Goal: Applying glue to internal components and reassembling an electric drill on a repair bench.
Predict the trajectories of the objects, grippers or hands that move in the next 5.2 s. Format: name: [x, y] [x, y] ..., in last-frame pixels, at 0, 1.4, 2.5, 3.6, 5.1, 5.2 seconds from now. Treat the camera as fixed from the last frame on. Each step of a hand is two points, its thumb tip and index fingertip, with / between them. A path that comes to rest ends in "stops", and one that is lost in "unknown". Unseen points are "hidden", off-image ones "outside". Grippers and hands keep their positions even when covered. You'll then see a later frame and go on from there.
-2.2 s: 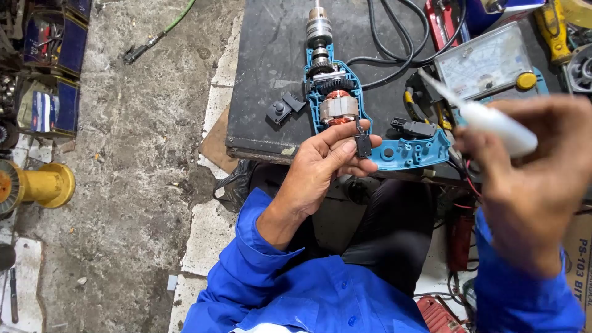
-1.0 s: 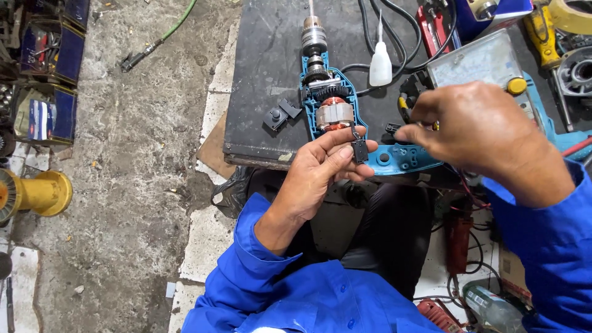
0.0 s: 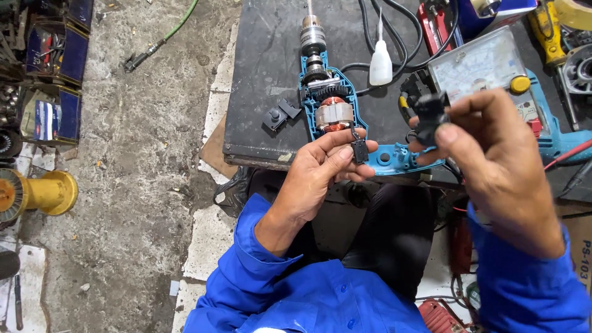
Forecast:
black drill trigger switch: [430, 117] [392, 150] [382, 153] [382, 148] [381, 156] [380, 156]
left hand: [351, 149]/[365, 133] [360, 154]/[369, 138] [367, 158]/[371, 142] [383, 180]/[366, 143] [384, 168]/[365, 146] [385, 168]/[365, 145]
right hand: [439, 128]/[450, 118] [395, 168]/[405, 145] [389, 170]/[398, 145] [389, 159]/[398, 153] [464, 188]/[459, 159] [444, 194]/[447, 165]

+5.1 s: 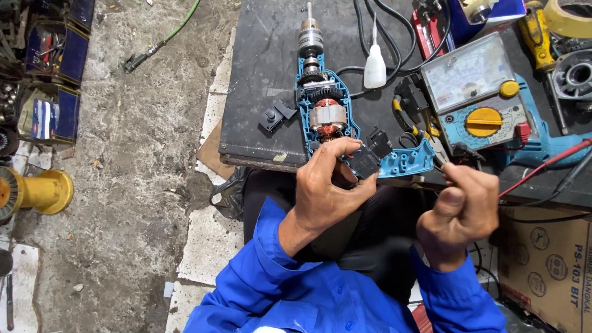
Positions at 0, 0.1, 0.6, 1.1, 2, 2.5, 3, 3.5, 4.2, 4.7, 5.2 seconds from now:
right hand: [453, 189]/[449, 160] [434, 195]/[438, 167] [407, 194]/[414, 175] [408, 188]/[413, 175] [408, 187]/[412, 176] [408, 188]/[413, 176] [404, 188]/[416, 160] [392, 160]/[393, 135] [402, 161]/[393, 138] stops

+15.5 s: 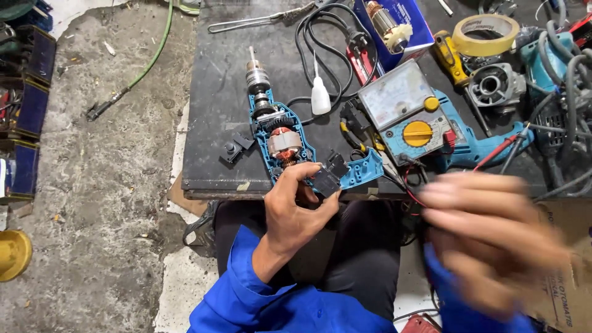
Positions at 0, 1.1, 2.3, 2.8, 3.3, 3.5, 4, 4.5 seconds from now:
right hand: [457, 254]/[446, 221] [343, 194]/[342, 184] [343, 198]/[359, 164] [337, 192]/[347, 159] [352, 186]/[343, 161] stops

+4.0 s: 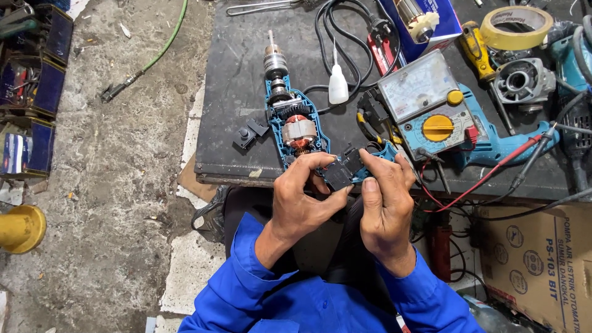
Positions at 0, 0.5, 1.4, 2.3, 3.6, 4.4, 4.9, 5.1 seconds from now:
left hand: [346, 185]/[330, 158] [346, 184]/[330, 158] [345, 184]/[330, 158] [349, 178]/[334, 150] [288, 186]/[274, 172] [290, 180]/[280, 170] [292, 182]/[281, 171] [292, 179]/[284, 173]
right hand: [370, 179]/[363, 151] [371, 177]/[363, 151] [369, 177]/[362, 150] [426, 186]/[432, 165] [379, 195]/[391, 174] [368, 191]/[392, 169] [326, 188]/[357, 149] [328, 186]/[356, 146]

